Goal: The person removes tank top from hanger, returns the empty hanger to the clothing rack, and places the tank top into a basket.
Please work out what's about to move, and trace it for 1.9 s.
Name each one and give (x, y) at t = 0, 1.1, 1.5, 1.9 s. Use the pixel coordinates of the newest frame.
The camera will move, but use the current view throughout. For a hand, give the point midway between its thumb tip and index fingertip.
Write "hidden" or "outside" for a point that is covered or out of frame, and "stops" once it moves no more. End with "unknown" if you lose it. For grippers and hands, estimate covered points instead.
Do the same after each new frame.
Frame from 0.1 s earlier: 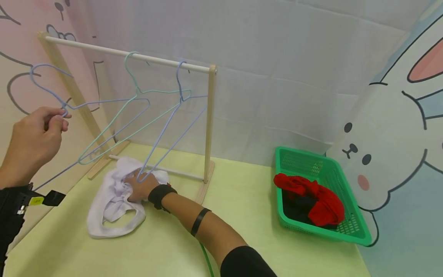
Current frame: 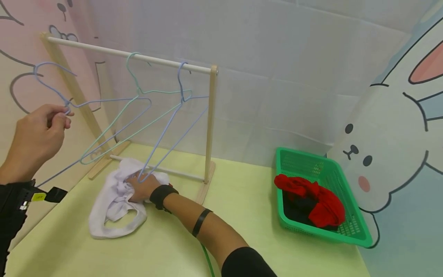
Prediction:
white tank top: (120, 197) (130, 203) (133, 205) hidden
blue wire hanger: (83, 123) (91, 106) (92, 101) hidden
left hand: (64, 113) (73, 95) (73, 89) unknown
right hand: (125, 191) (135, 192) (137, 193) unknown

